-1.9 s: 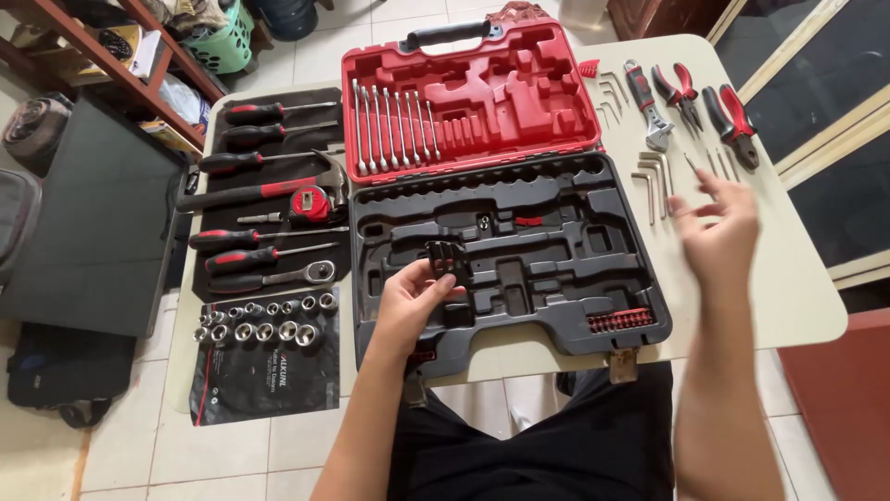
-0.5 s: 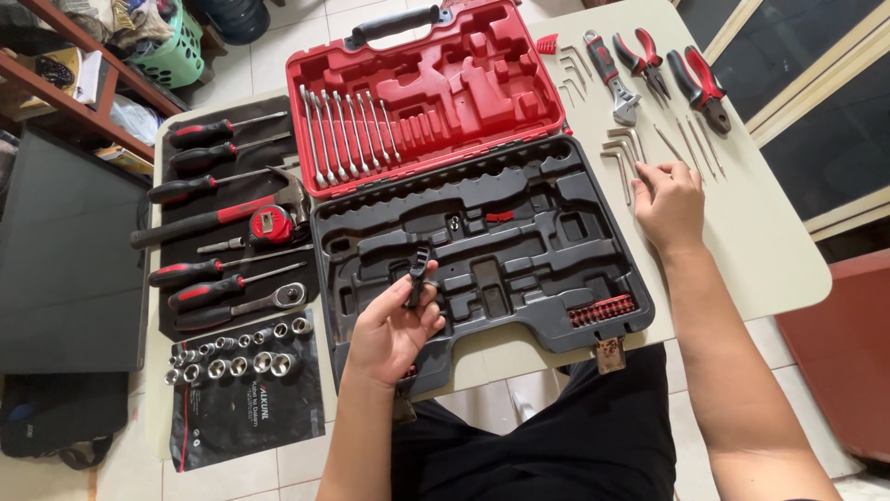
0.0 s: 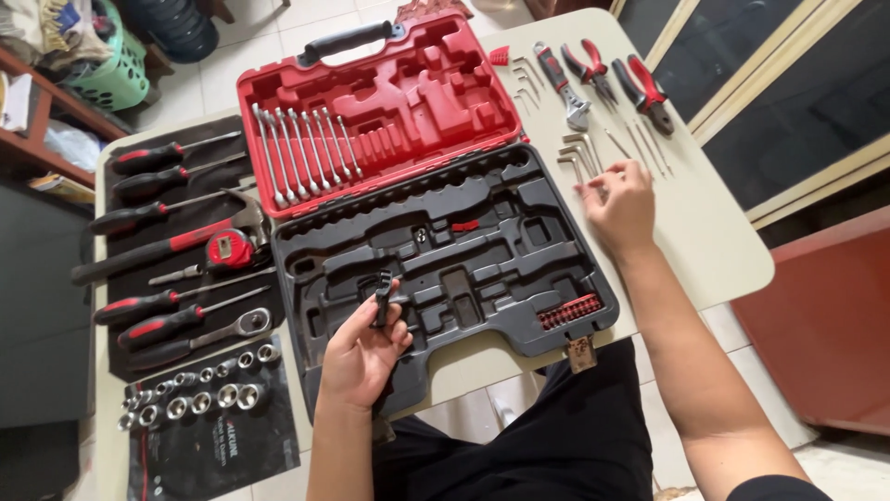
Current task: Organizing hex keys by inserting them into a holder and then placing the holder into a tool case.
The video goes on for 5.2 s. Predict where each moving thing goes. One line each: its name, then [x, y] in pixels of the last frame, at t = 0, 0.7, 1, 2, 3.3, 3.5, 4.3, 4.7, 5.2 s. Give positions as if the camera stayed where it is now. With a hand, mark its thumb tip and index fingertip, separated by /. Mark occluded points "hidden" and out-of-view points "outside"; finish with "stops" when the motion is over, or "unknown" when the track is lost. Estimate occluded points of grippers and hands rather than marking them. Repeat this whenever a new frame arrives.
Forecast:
black hex key holder: [384, 296] [387, 290] [385, 299] [404, 325] [475, 389] [479, 393] [463, 395] [464, 395] [464, 376]
smaller silver hex key: [578, 175] [624, 183] [625, 176] [541, 267] [531, 320] [533, 324] [522, 327] [514, 326] [510, 310]
left hand: [371, 309]/[394, 282] [384, 313]/[389, 293] [371, 308]/[403, 287] [401, 329]/[418, 308] [478, 401]/[475, 379] [484, 407]/[473, 381] [470, 404]/[470, 413] [458, 412]/[473, 407] [476, 406]/[424, 346]
right hand: [578, 187]/[592, 186] [608, 172]/[610, 178] [631, 194]/[628, 196] [528, 305]/[541, 215] [517, 340]/[547, 262] [518, 342]/[550, 264] [510, 344]/[529, 270] [499, 345]/[519, 271] [496, 328]/[518, 258]

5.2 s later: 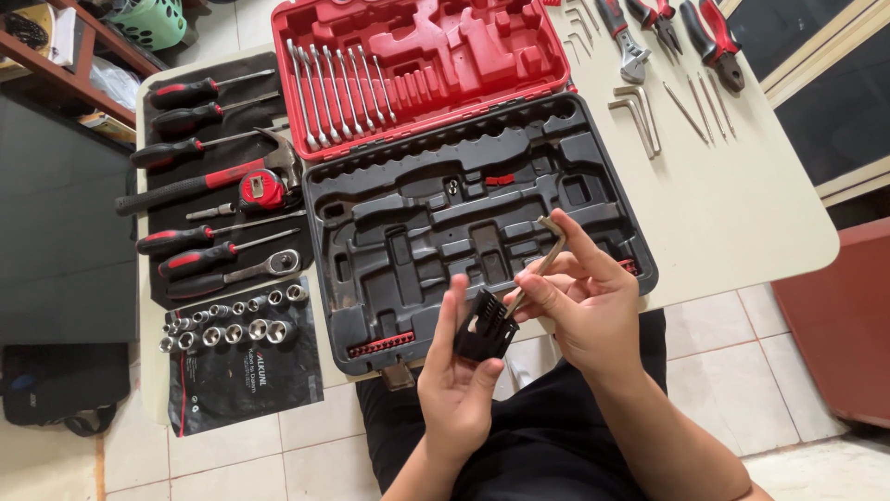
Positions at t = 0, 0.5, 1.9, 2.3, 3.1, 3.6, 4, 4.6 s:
black hex key holder: [487, 328] [500, 345] [504, 346] [512, 338] [506, 346] [505, 344] [506, 351] [508, 359]
smaller silver hex key: [541, 266] [548, 284] [530, 320] [531, 310] [527, 322] [525, 327] [531, 337] [532, 344]
left hand: [497, 358]/[448, 295] [527, 395]/[482, 302] [529, 384]/[484, 311] [499, 371]/[495, 301] [506, 357]/[499, 308] [511, 358]/[499, 308] [515, 368]/[498, 319] [517, 373]/[506, 331]
right hand: [524, 283]/[555, 212] [532, 298]/[556, 226] [524, 308]/[526, 273] [527, 292]/[525, 261] [526, 296]/[519, 277] [528, 304]/[519, 288] [531, 316]/[528, 304] [531, 327]/[533, 320]

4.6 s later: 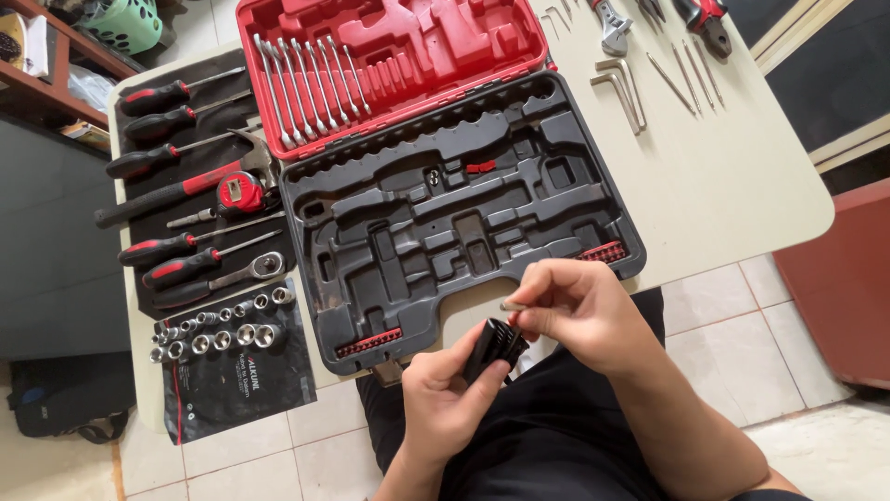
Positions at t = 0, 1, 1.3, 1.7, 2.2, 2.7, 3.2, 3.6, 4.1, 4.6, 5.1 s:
black hex key holder: [494, 351] [488, 354] [495, 352] [501, 343] [491, 367] [482, 349] [467, 366] [504, 396] [469, 397] [477, 404] [481, 406]
smaller silver hex key: [516, 334] [509, 341] [515, 335] [519, 326] [488, 350] [476, 324] [445, 337] [540, 246] [517, 329] [510, 351] [511, 362]
left hand: [503, 364]/[491, 322] [493, 363]/[499, 330] [503, 363]/[509, 337] [511, 354]/[518, 336] [507, 362]/[511, 353] [494, 345]/[497, 348] [475, 354]/[486, 340] [510, 394]/[523, 385] [470, 404]/[495, 358] [477, 415]/[505, 355] [483, 413]/[513, 357]
right hand: [514, 317]/[516, 309] [507, 325]/[502, 317] [513, 312]/[509, 314] [518, 298]/[510, 299] [493, 342]/[486, 349] [477, 303]/[479, 328] [467, 321]/[483, 350] [597, 154]/[582, 210] [547, 300]/[529, 283] [562, 326]/[545, 319] [544, 337]/[547, 342]

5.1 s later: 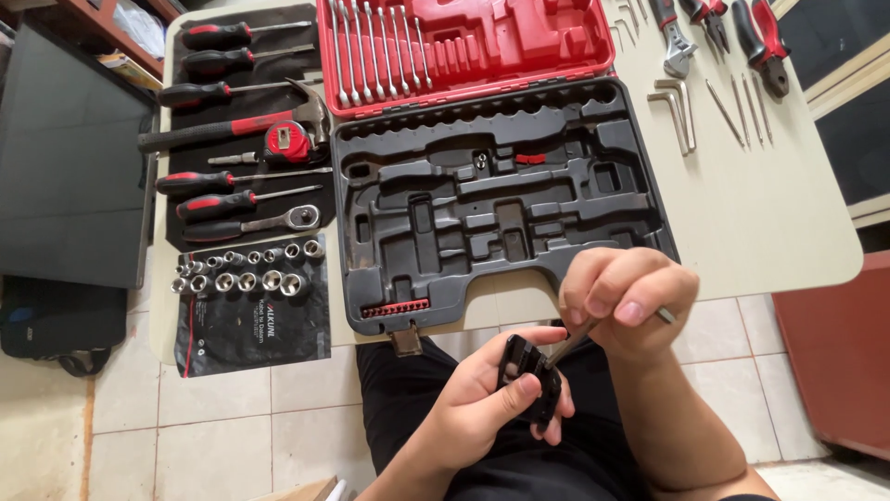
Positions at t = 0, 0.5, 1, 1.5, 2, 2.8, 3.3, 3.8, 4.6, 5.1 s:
black hex key holder: [528, 377] [531, 371] [532, 368] [535, 357] [535, 350] [535, 337] [543, 347] [536, 357] [536, 334] [529, 339]
smaller silver hex key: [581, 331] [563, 331] [560, 335] [560, 342] [554, 330] [550, 314] [564, 321] [580, 340] [555, 306] [551, 318]
left hand: [534, 382]/[562, 337] [538, 362]/[558, 339] [541, 355]/[559, 331] [543, 339]/[561, 334] [541, 342]/[560, 322] [534, 324]/[556, 313] [548, 342]/[571, 310] [553, 364]/[550, 335] [549, 334]/[553, 321] [539, 336]/[545, 330]
right hand: [622, 311]/[620, 318] [584, 299]/[584, 302] [581, 306]/[586, 313] [573, 348]/[563, 342] [564, 308]/[559, 322] [555, 271]/[548, 282] [585, 301]/[560, 299] [588, 348]/[562, 346] [554, 287]/[531, 301] [549, 291]/[539, 281]

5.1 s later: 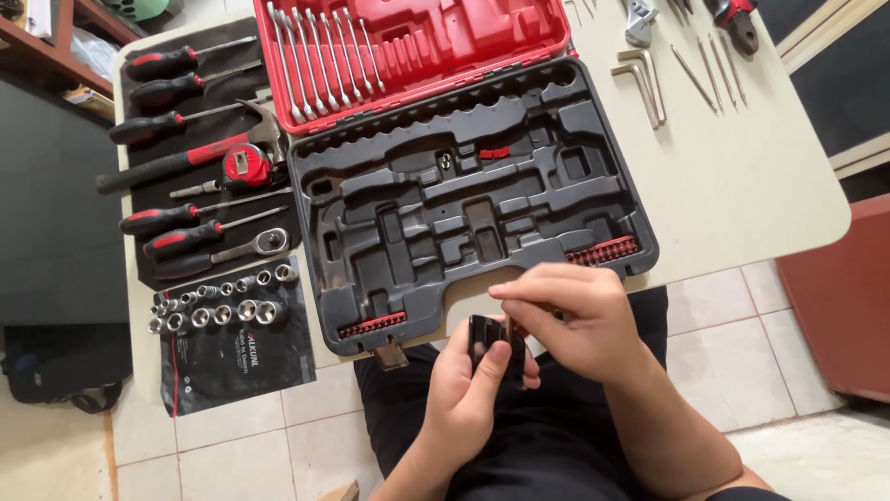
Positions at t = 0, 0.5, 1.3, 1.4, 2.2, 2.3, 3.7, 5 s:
black hex key holder: [495, 348] [493, 342] [485, 327] [486, 327] [439, 315] [442, 314] [451, 316] [487, 350]
smaller silver hex key: [508, 328] [505, 326] [497, 314] [497, 314] [453, 304] [455, 304] [464, 311] [505, 339]
larger silver hex key: [644, 92] [644, 92] [644, 92] [644, 92] [644, 92] [644, 92] [652, 66] [512, 276]
left hand: [503, 345]/[512, 335] [498, 329]/[512, 330] [488, 315]/[502, 311] [489, 314]/[501, 316] [439, 305]/[450, 287] [442, 308]/[451, 288] [464, 316]/[465, 291] [509, 358]/[510, 329]
right hand: [504, 300]/[492, 292] [505, 292]/[489, 298] [494, 284]/[487, 286] [495, 285]/[486, 289] [647, 103]/[654, 100] [640, 103]/[653, 97] [652, 35]/[641, 50] [522, 248]/[516, 232]

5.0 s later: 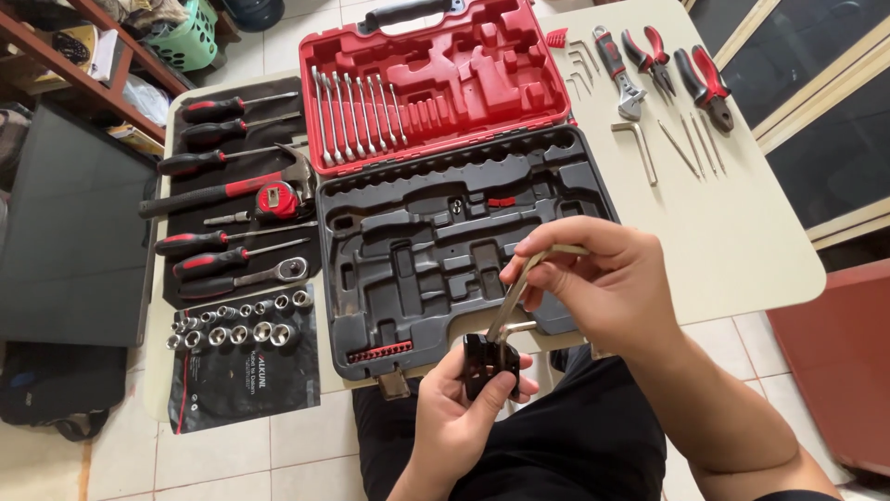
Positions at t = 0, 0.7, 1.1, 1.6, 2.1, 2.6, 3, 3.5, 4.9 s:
black hex key holder: [489, 366] [494, 368] [497, 370] [497, 371] [503, 359] [498, 357] [498, 339] [500, 335] [486, 312]
smaller silver hex key: [506, 356] [509, 360] [511, 362] [511, 364] [517, 350] [510, 350] [509, 331] [512, 326] [495, 310]
larger silver hex key: [516, 288] [509, 290] [511, 291] [509, 301] [515, 307] [506, 309] [500, 292] [496, 293] [487, 292]
left hand: [509, 373]/[511, 348] [511, 372]/[514, 338] [514, 373]/[517, 344] [514, 370]/[518, 344] [509, 369]/[524, 345] [507, 361]/[516, 344] [505, 337]/[515, 327] [508, 337]/[517, 322] [491, 309]/[499, 293]
right hand: [525, 269]/[520, 255] [515, 271]/[504, 269] [511, 272]/[503, 273] [510, 279]/[500, 280] [519, 282]/[510, 285] [507, 288]/[498, 291] [494, 279]/[476, 272] [484, 255]/[470, 264] [480, 258]/[455, 261]

